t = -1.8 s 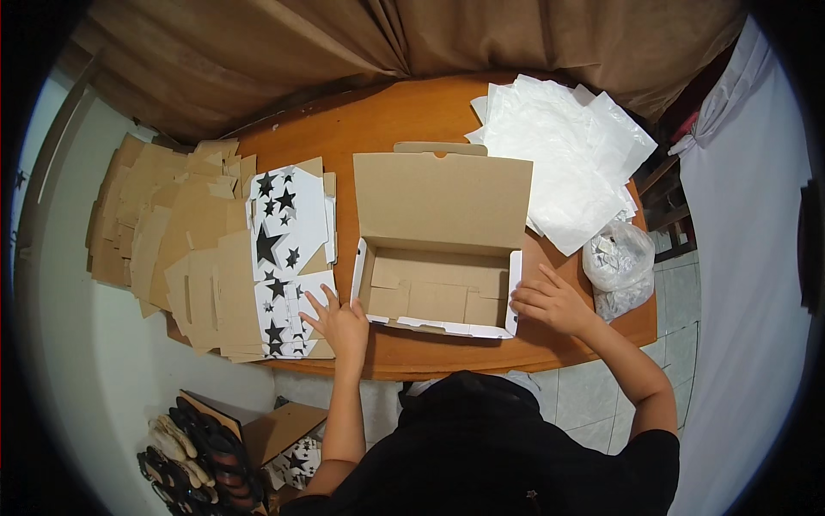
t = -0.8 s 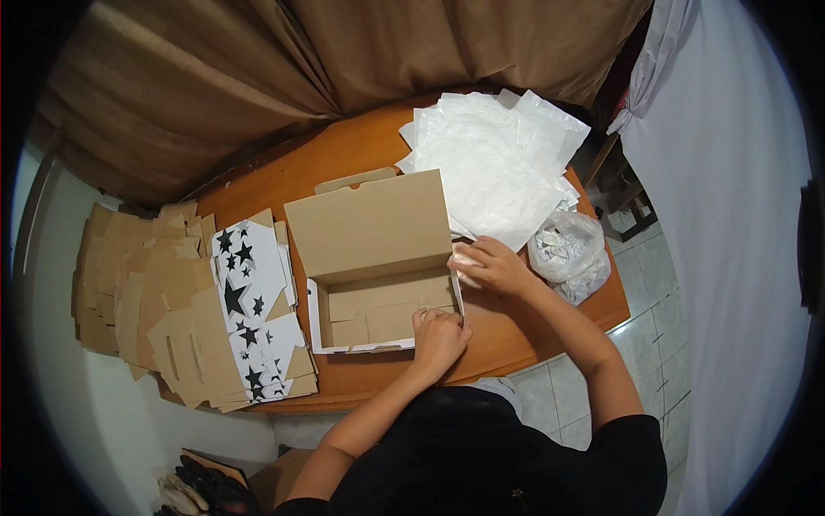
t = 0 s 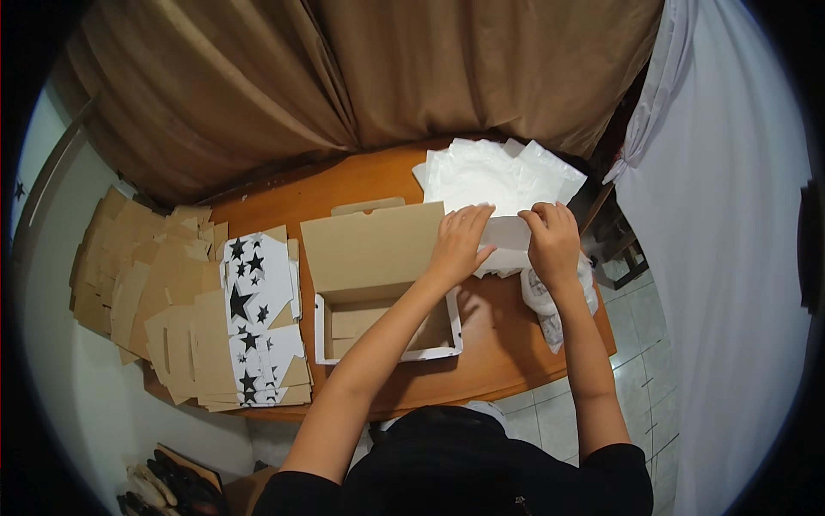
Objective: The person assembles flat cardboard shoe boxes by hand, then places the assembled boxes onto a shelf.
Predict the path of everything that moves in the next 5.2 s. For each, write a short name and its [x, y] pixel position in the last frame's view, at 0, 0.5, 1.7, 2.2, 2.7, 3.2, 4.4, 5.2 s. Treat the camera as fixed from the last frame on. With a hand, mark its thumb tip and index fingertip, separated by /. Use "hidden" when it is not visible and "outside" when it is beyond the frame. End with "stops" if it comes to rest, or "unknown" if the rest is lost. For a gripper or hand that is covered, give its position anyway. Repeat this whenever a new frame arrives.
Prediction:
star-patterned cardboard shoe box: [383, 297] [383, 297] [383, 297] [383, 297] [383, 297] [383, 297] [451, 289] [445, 297]
white tissue paper sheet: [498, 219] [507, 187] [385, 317] [392, 329] [393, 336] [420, 330] [448, 323] [448, 323]
small silica gel packet: hidden hidden hidden hidden hidden hidden [553, 284] [400, 327]
left hand: [492, 244]/[489, 219] [434, 159]/[439, 154] [382, 332]/[372, 299] [388, 348]/[380, 315] [355, 365]/[354, 320] [370, 357]/[363, 316] [398, 338]/[392, 317] [385, 354]/[377, 353]
right hand: [534, 226]/[527, 216] [600, 206]/[594, 195] [380, 313]/[372, 289] [396, 340]/[382, 311] [432, 357]/[416, 316] [464, 348]/[463, 306] [557, 286]/[557, 287] [430, 322]/[431, 306]

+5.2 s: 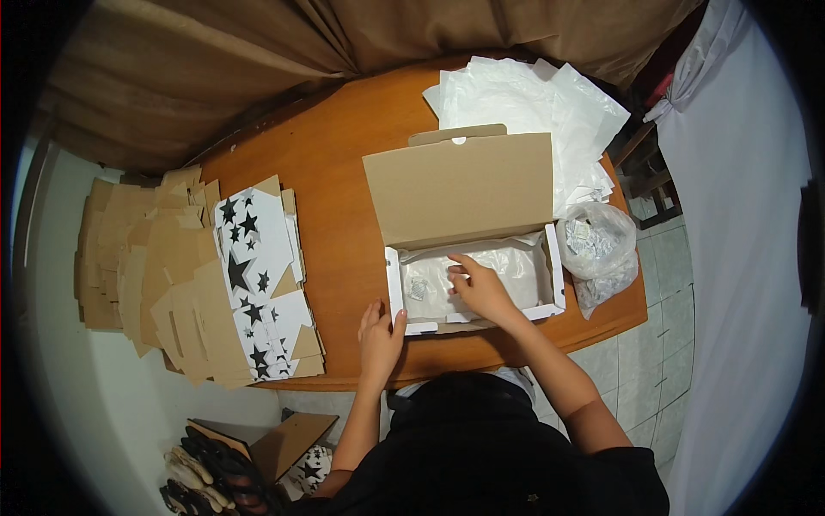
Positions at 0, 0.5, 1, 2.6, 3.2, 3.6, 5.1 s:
left hand: [400, 315]/[391, 312] [400, 308]/[391, 311] [393, 274]/[388, 274] [417, 298]/[430, 282] [422, 304]/[431, 286] [419, 310]/[425, 294] [450, 318]/[450, 312]
right hand: [452, 278]/[453, 256] [489, 250]/[481, 231] [485, 142]/[484, 122] [496, 311]/[489, 301] [493, 315]/[491, 292] [496, 312]/[498, 282] [483, 318]/[479, 310]

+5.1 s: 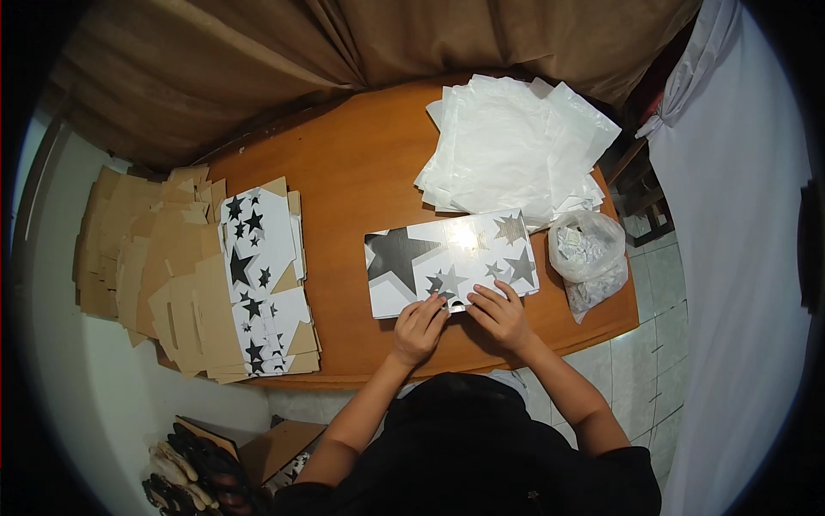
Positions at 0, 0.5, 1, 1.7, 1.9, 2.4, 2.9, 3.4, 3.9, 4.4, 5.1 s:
star-patterned cardboard shoe box: [451, 263] [449, 263] [444, 261] [418, 257] [411, 266] [419, 277] [391, 288] [274, 480] hidden hidden hidden
left hand: [444, 317]/[445, 312] [452, 312]/[450, 299] [452, 306]/[450, 293] [388, 292]/[400, 282] [372, 307]/[370, 290] [427, 352]/[357, 296] [401, 351]/[396, 313] [346, 496]/[302, 503] unknown
right hand: [477, 318]/[473, 310] [476, 291]/[478, 281] [490, 225]/[487, 214] [477, 260]/[481, 252] [471, 290]/[472, 291] [487, 309]/[484, 259] [440, 337]/[406, 314] [354, 479]/[310, 501] unknown

